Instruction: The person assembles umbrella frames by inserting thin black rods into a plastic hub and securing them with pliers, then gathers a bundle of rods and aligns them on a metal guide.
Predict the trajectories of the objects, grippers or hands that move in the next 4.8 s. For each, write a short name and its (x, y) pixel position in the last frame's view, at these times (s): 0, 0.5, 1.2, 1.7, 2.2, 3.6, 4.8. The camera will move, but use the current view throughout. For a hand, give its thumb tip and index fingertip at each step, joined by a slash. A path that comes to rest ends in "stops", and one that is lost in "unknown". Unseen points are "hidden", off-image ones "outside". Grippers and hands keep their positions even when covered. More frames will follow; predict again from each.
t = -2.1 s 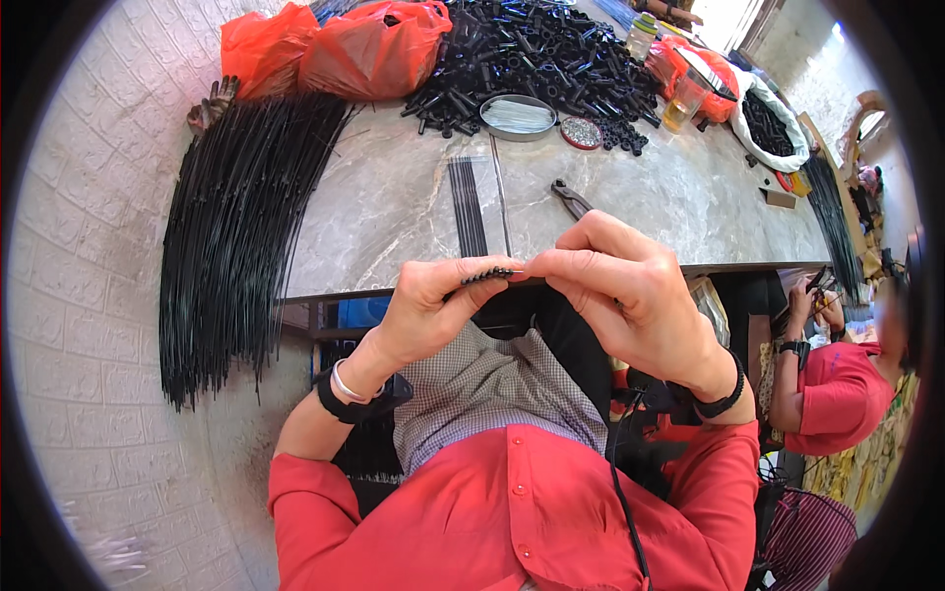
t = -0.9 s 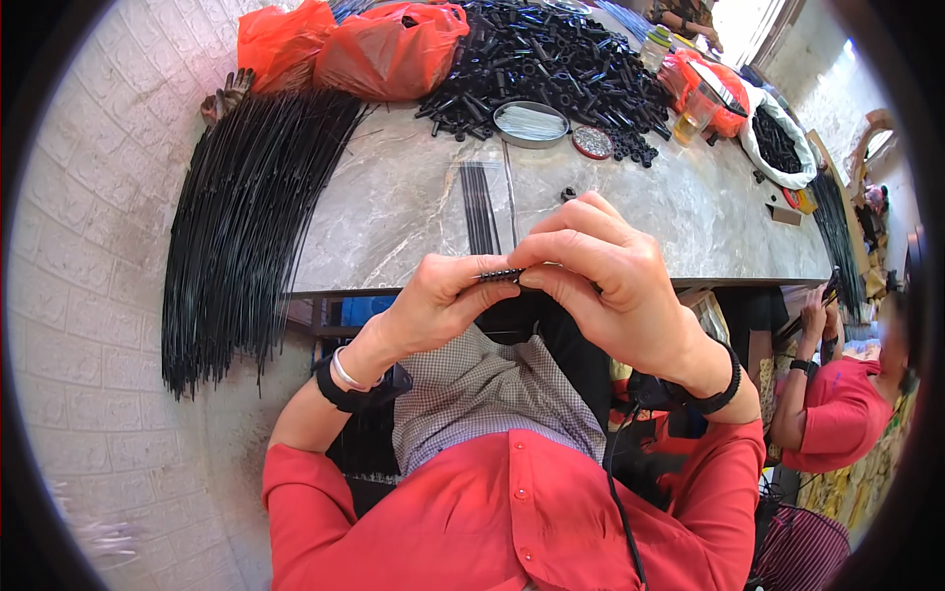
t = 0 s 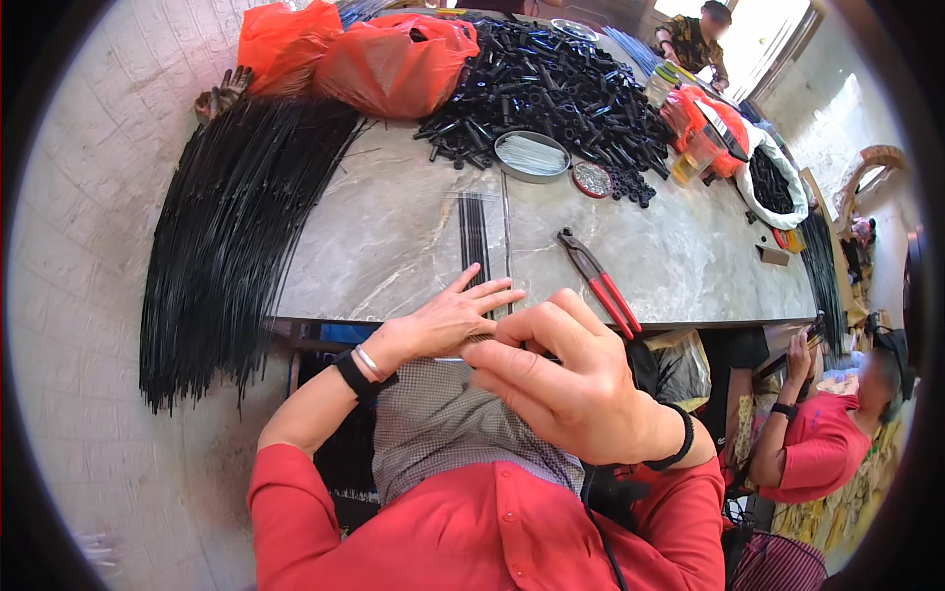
bundle of black umbrella ribs: (478, 295) (476, 313) (564, 408) (601, 401) (594, 430) (510, 385) (518, 325)
red-handled pliers: (598, 281) (606, 266) (630, 266) stops
thin metal wire: (449, 359) (504, 415) (644, 513) (727, 509) (730, 531) hidden hidden
left hand: (486, 350)/(507, 333) (493, 356)/(497, 343) (529, 392)/(538, 376) (485, 368)/(531, 374) (463, 328)/(508, 335) unknown
right hand: (486, 392)/(476, 347) (604, 286)/(622, 259) (492, 367)/(483, 296) (506, 379)/(502, 337) (591, 474)/(566, 439) (490, 334)/(495, 315) (492, 384)/(481, 389)

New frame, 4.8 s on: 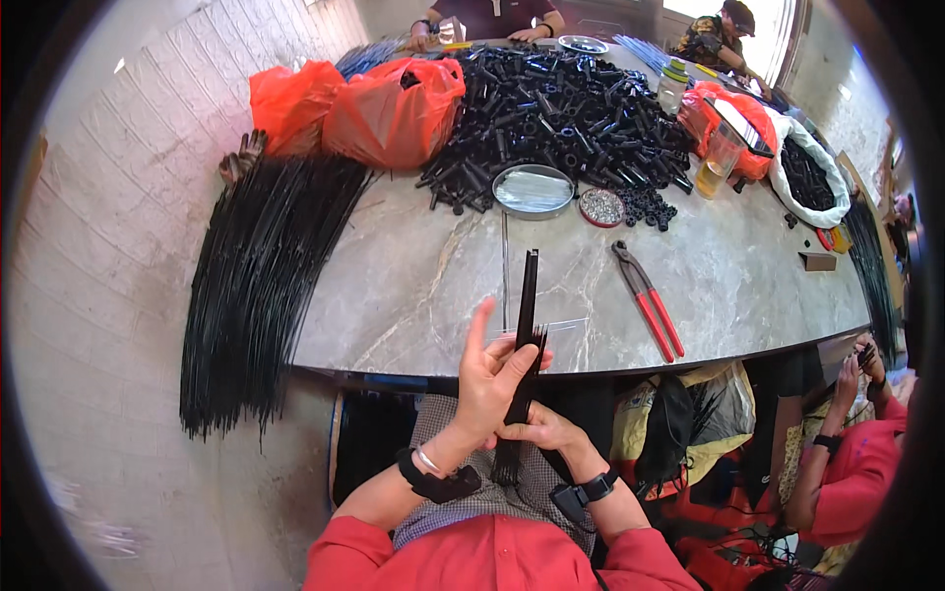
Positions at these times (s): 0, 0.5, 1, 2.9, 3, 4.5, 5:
bundle of black umbrella ribs: (523, 372) (506, 369) (521, 369) (498, 498) (498, 500) (510, 499) (514, 501)
left hand: (526, 347)/(485, 299) (515, 338)/(526, 354) (534, 337)/(552, 358) (530, 405)/(536, 394) (530, 411)/(533, 389) (508, 414)/(504, 402) (467, 217)/(451, 201)
right hand: (500, 431)/(491, 434) (503, 434)/(504, 432) (526, 284)/(535, 250) (500, 441)/(495, 437) (500, 444)/(495, 440) (514, 446)/(506, 439) (523, 445)/(516, 444)

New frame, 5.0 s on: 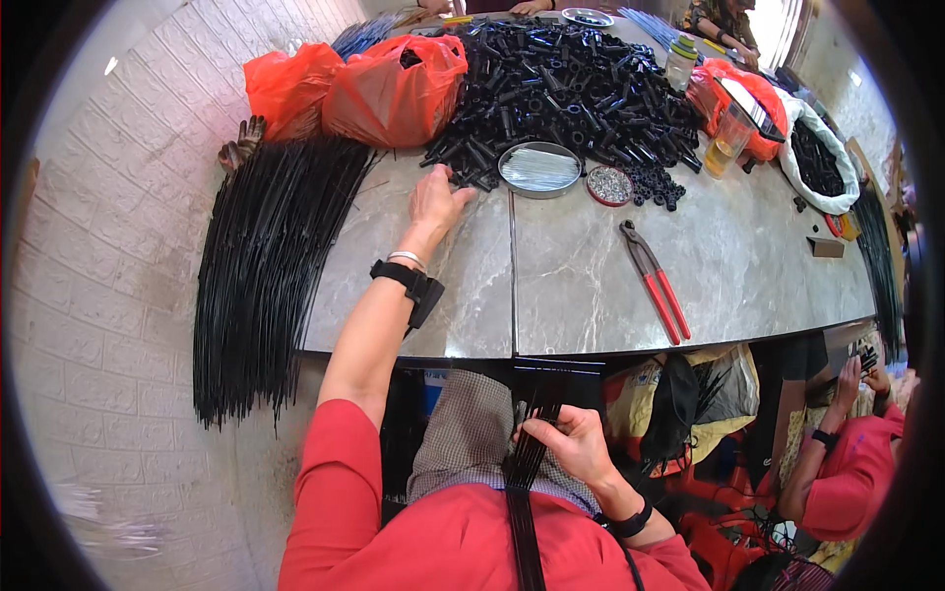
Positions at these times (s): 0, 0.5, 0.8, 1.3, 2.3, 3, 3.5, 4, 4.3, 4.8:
black plastic hub: (456, 180) (491, 264) (482, 324) (480, 339) (495, 348) (495, 348) (495, 351) (488, 357) stops
left hand: (469, 193)/(452, 178) (481, 246)/(487, 248) (475, 324)/(491, 322) (477, 338)/(492, 328) (489, 348)/(509, 351) (491, 349)/(509, 355) (491, 353)/(506, 355) (479, 365)/(502, 353) (488, 381)/(503, 363) (487, 384)/(500, 366)
right hand: (528, 425)/(522, 423) (529, 428)/(524, 428) (520, 432)/(515, 429) (515, 431)/(510, 428) (509, 422)/(504, 425) unknown

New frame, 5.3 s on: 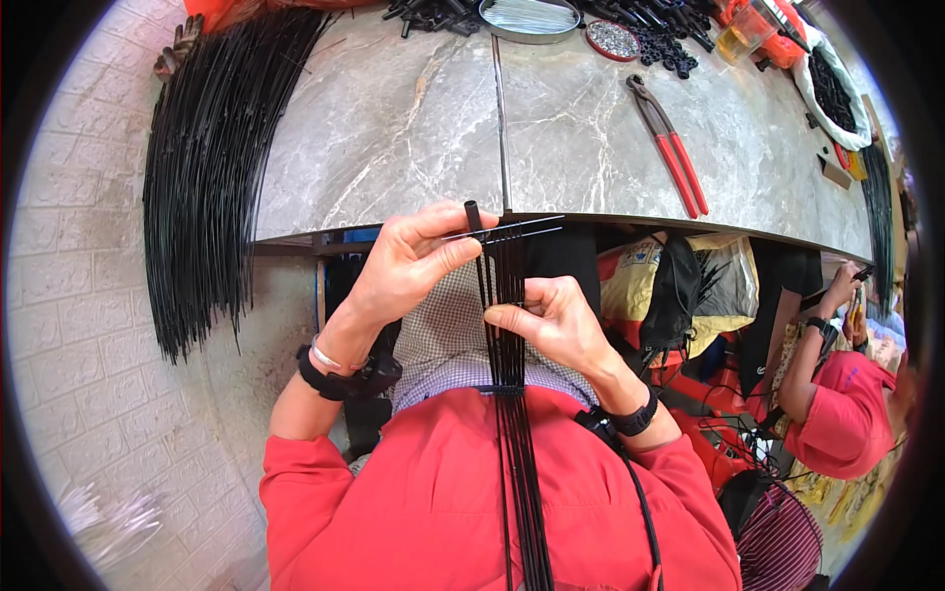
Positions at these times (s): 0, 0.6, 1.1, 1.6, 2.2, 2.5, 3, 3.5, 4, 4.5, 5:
bundle of black umbrella ribs: (508, 387) (508, 386) (508, 384) (506, 385) (511, 386) (514, 385) (512, 382) (556, 230) (537, 229) (521, 235) (509, 226)
black plastic hub: (475, 222) (479, 215) (482, 216) (477, 224) (470, 235) (467, 240) (476, 229) (540, 165) (520, 160) (523, 165) (525, 169)
left hand: (475, 248)/(490, 220) (470, 239)/(480, 206) (475, 244)/(481, 211) (465, 247)/(480, 217) (459, 259)/(477, 231) (461, 263)/(478, 237) (472, 246)/(489, 223) (530, 182)/(550, 167) (516, 177)/(491, 109) (515, 182)/(515, 123) (517, 183)/(518, 134)
right hand: (492, 313)/(486, 311) (490, 300)/(485, 285) (498, 280)/(493, 264) (493, 285)/(485, 274) (489, 287)/(483, 288) (490, 295)/(482, 293) (500, 277)/(467, 277) (551, 223)/(516, 221) (542, 200)/(504, 200) (524, 202)/(503, 217) (512, 208)/(502, 221)

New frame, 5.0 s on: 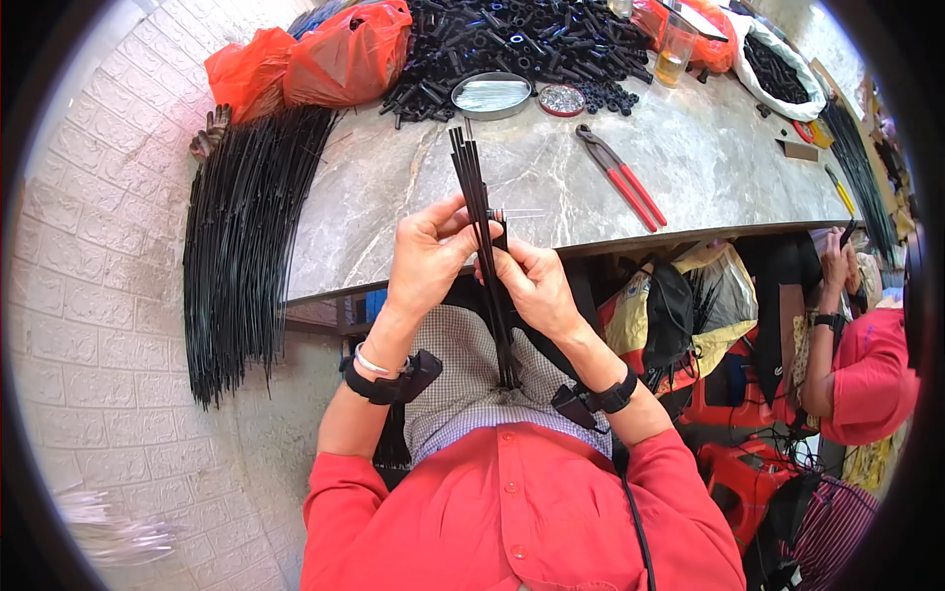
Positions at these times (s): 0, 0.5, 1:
bundle of black umbrella ribs: (489, 266) (475, 272) (467, 280)
black plastic hub: (495, 219) (470, 215) (461, 233)
left hand: (487, 229)/(484, 192) (474, 247)/(478, 218) (464, 262)/(472, 237)
right hand: (489, 252)/(485, 266) (483, 266)/(476, 256) (480, 280)/(475, 267)

